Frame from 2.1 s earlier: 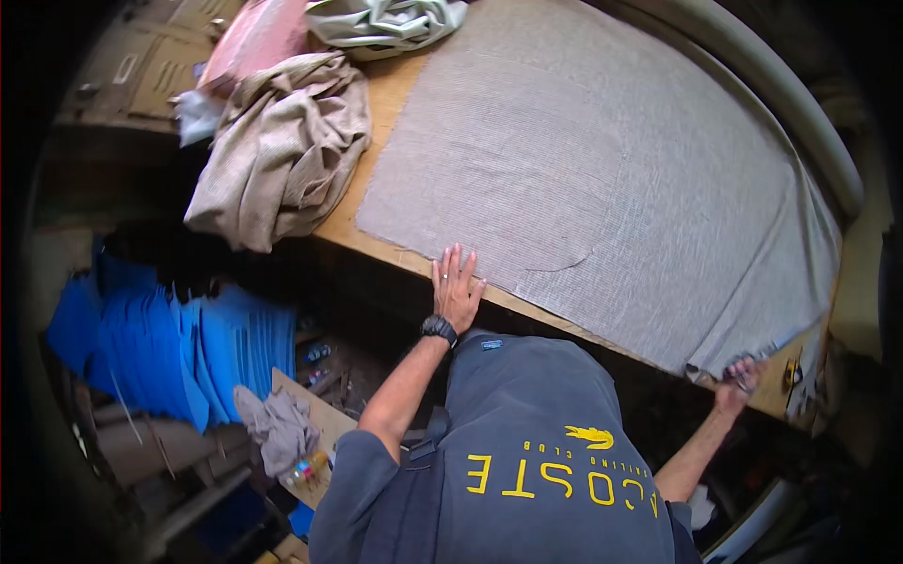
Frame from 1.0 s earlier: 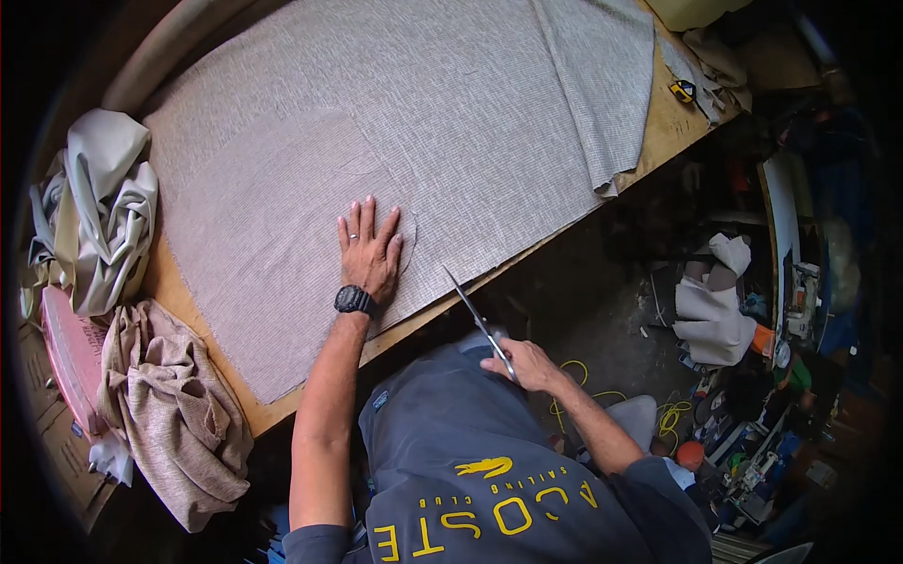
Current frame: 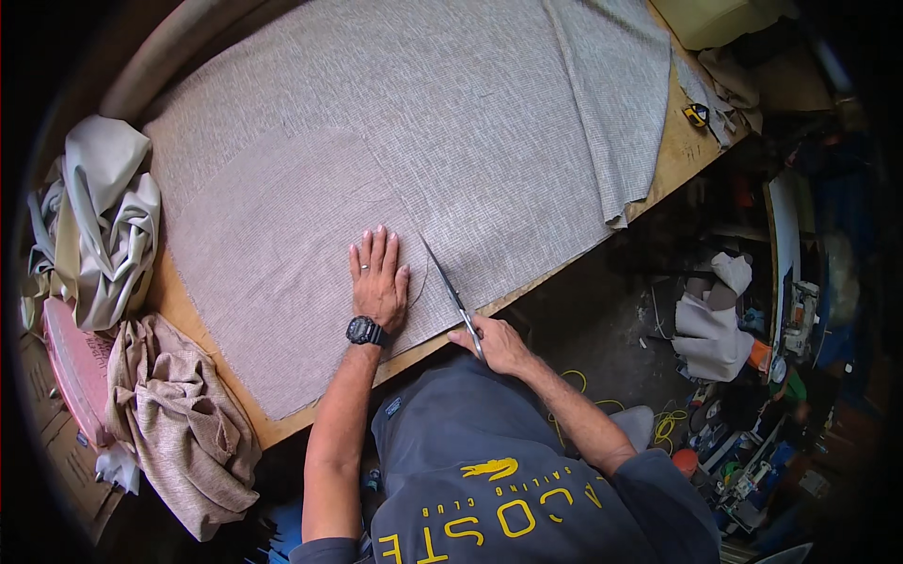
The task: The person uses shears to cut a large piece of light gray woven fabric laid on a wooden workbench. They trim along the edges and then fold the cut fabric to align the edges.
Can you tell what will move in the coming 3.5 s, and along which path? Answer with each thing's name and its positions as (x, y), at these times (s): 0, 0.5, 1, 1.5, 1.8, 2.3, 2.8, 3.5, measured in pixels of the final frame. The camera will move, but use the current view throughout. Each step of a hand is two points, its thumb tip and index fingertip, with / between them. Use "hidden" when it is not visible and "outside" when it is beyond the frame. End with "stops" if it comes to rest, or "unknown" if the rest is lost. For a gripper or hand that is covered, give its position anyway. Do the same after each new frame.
large metal shears: (457, 300) (449, 284) (439, 265) (429, 247) (420, 229) (410, 211) (407, 200) (415, 174)
left hand: (403, 268)/(393, 235) (402, 271)/(392, 238) (405, 275)/(395, 242) (407, 280)/(397, 248) (397, 273)/(390, 243) (343, 176)/(335, 150) stops
right hand: (452, 338)/(477, 341) (443, 320)/(472, 326) (436, 303)/(465, 308) (427, 284)/(456, 289) (417, 265)/(448, 272) (407, 245)/(441, 256) (403, 231)/(433, 243) (410, 198)/(443, 206)

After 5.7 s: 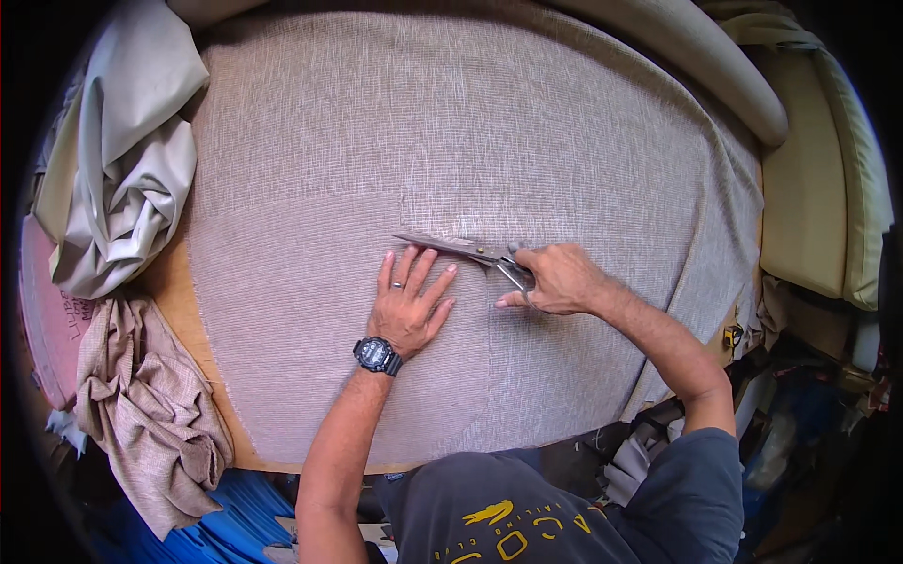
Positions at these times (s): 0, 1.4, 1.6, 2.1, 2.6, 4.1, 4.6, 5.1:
large metal shears: (477, 252) (463, 249) (448, 245) (452, 248) (445, 246) (410, 263) (415, 247) (476, 207)
left hand: (448, 301)/(452, 269) (444, 302)/(451, 274) (437, 302)/(443, 282) (433, 300)/(440, 286) (429, 300)/(436, 286) (371, 244)/(384, 217) (374, 244)/(385, 218) (387, 253)/(387, 226)
right hand: (504, 301)/(539, 279) (481, 296)/(514, 269) (469, 298)/(504, 265) (466, 295)/(500, 266) (462, 294)/(498, 266) (388, 304)/(414, 323) (398, 286)/(423, 311) (484, 243)/(518, 230)

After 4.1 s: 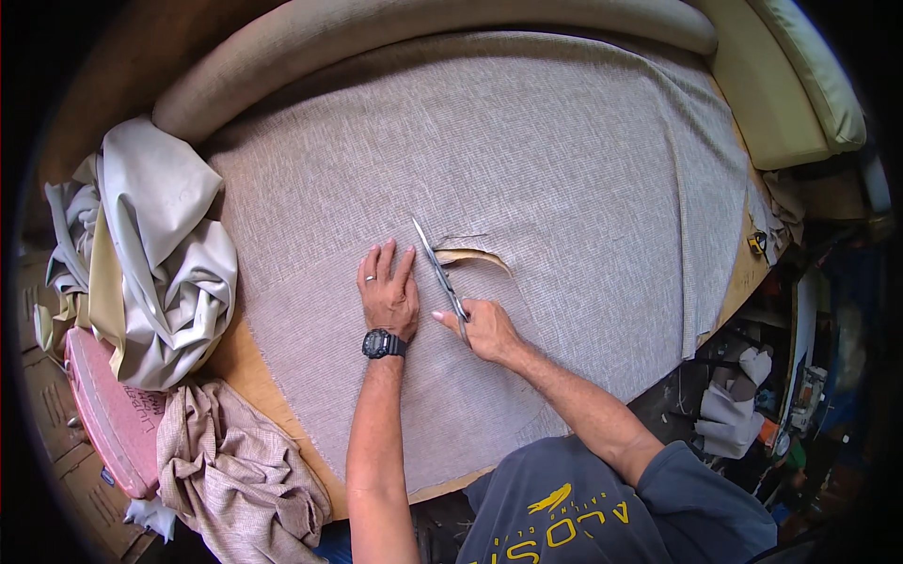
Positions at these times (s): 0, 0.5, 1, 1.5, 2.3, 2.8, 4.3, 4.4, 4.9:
large metal shears: (443, 279) (443, 265) (479, 214) (467, 211) (454, 212) (434, 215) (371, 234) (357, 242) (335, 248)
left hand: (406, 275)/(409, 249) (408, 274)/(410, 249) (422, 278)/(414, 255) (427, 279)/(417, 255) (434, 279)/(420, 254) (434, 277)/(420, 254) (328, 308)/(291, 293) stops
right hand: (436, 317)/(464, 329) (439, 300)/(468, 317) (496, 239)/(521, 221) (492, 235)/(518, 209) (473, 234)/(503, 211) (457, 236)/(484, 202) (393, 256)/(423, 220) (382, 261)/(413, 224) (356, 267)/(388, 230)

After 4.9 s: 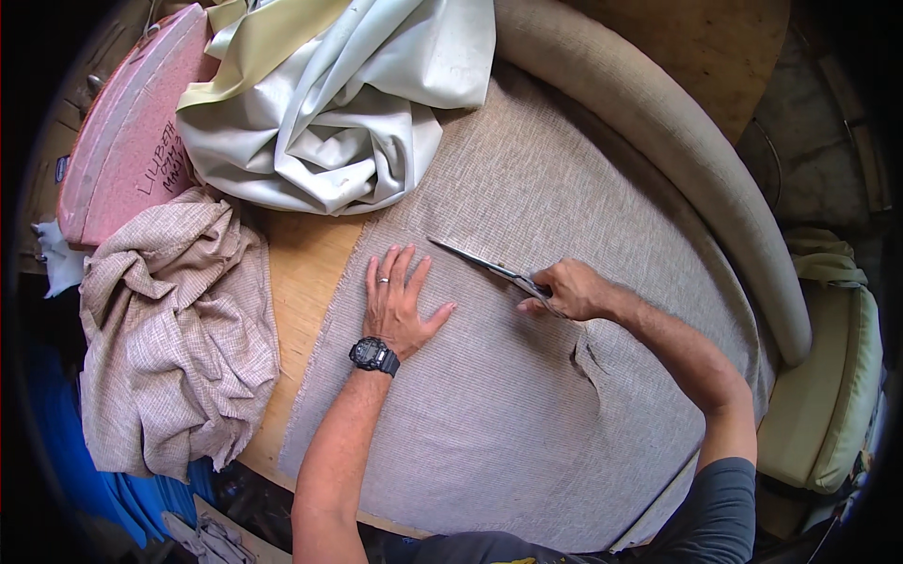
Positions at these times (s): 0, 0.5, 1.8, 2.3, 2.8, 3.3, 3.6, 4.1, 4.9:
large metal shears: (505, 272) (485, 260) (436, 218) (563, 474) (444, 562) (337, 526) (313, 513) (292, 485) (293, 468)
left hand: (447, 305)/(427, 258) (449, 306)/(427, 258) (452, 307)/(428, 259) (446, 288)/(423, 246) (315, 405)/(316, 383) (290, 435)/(284, 429) (303, 436)/(299, 422) (301, 437)/(300, 438) (295, 438)/(294, 440)
right hand: (516, 311)/(550, 304) (496, 297)/(531, 289) (450, 255)/(482, 231) (542, 505)/(560, 504) outside (331, 557)/(358, 551) (299, 535)/(315, 543) (271, 498)/(284, 506) (272, 480)/(280, 493)

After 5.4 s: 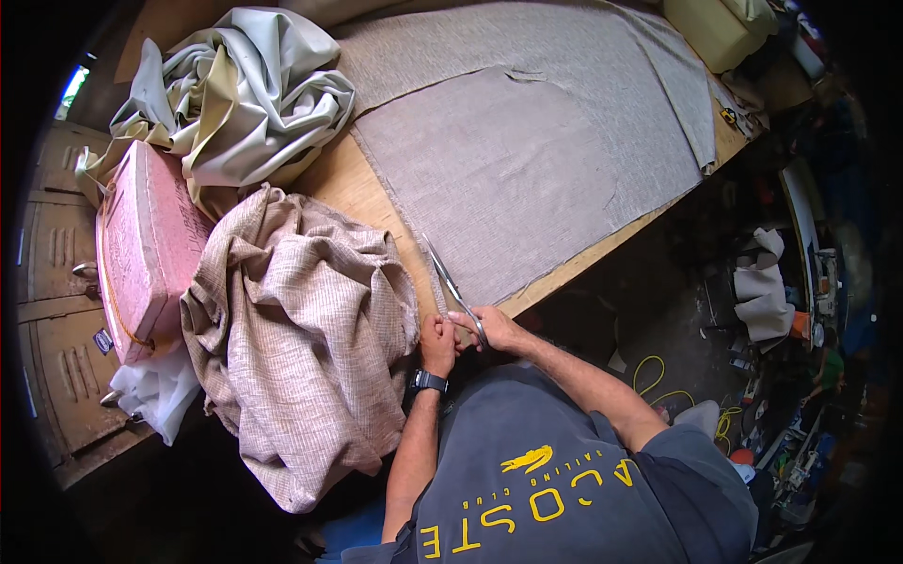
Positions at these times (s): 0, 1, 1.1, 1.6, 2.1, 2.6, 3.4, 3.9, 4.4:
large metal shears: (456, 292) (430, 240) (426, 239) (416, 219) (404, 201) (396, 186) (379, 161) (375, 150) (489, 236)
narrow gray fabric strip: (411, 233) (404, 223) (401, 225) (408, 231) (407, 235) (409, 235) (407, 237) (405, 234) (418, 311)
left hand: (448, 318)/(450, 323) (448, 324)/(446, 327) (448, 326)/(444, 328) (454, 331)/(448, 336) (455, 337)/(449, 341) (457, 342)/(450, 344) (457, 343)/(451, 344) (450, 334)/(445, 338) (457, 406)/(455, 408)
right hand: (453, 314)/(471, 335) (423, 259)/(448, 276) (421, 259)/(446, 276) (410, 240)/(435, 262) (400, 224)/(425, 243) (389, 203)/(414, 225) (374, 176)/(398, 195) (364, 162)/(386, 181) (490, 259)/(517, 276)

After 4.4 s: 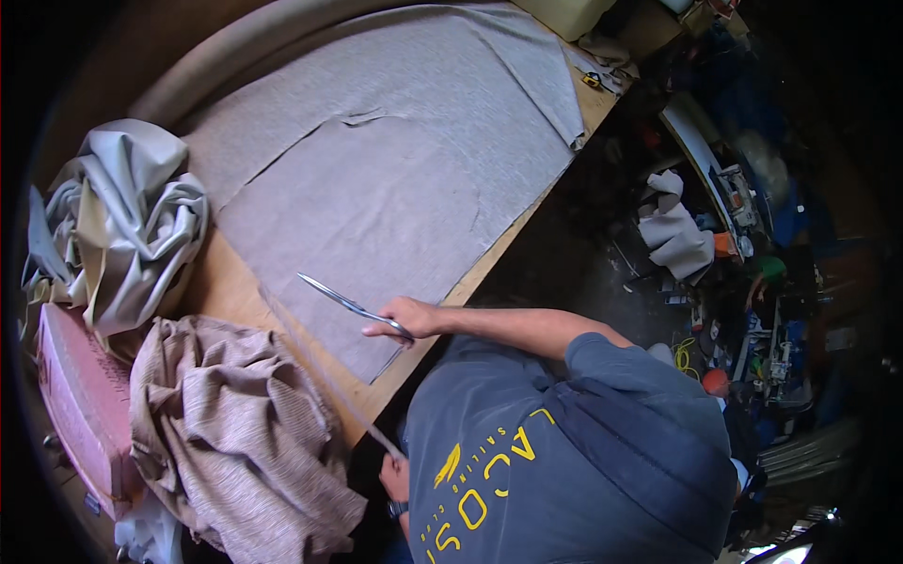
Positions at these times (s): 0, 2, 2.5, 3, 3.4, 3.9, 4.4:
large metal shears: (356, 307) (446, 136) (453, 161) (457, 163) (461, 161) (471, 167) (473, 173)
left hand: (401, 459)/(401, 460) (503, 240)/(499, 249) unknown
right hand: (363, 331)/(396, 335) (468, 110)/(443, 107) (468, 127)/(439, 127) (474, 131)/(445, 129) (473, 134)/(453, 129) (491, 143)/(469, 136) (498, 153)/(476, 142)

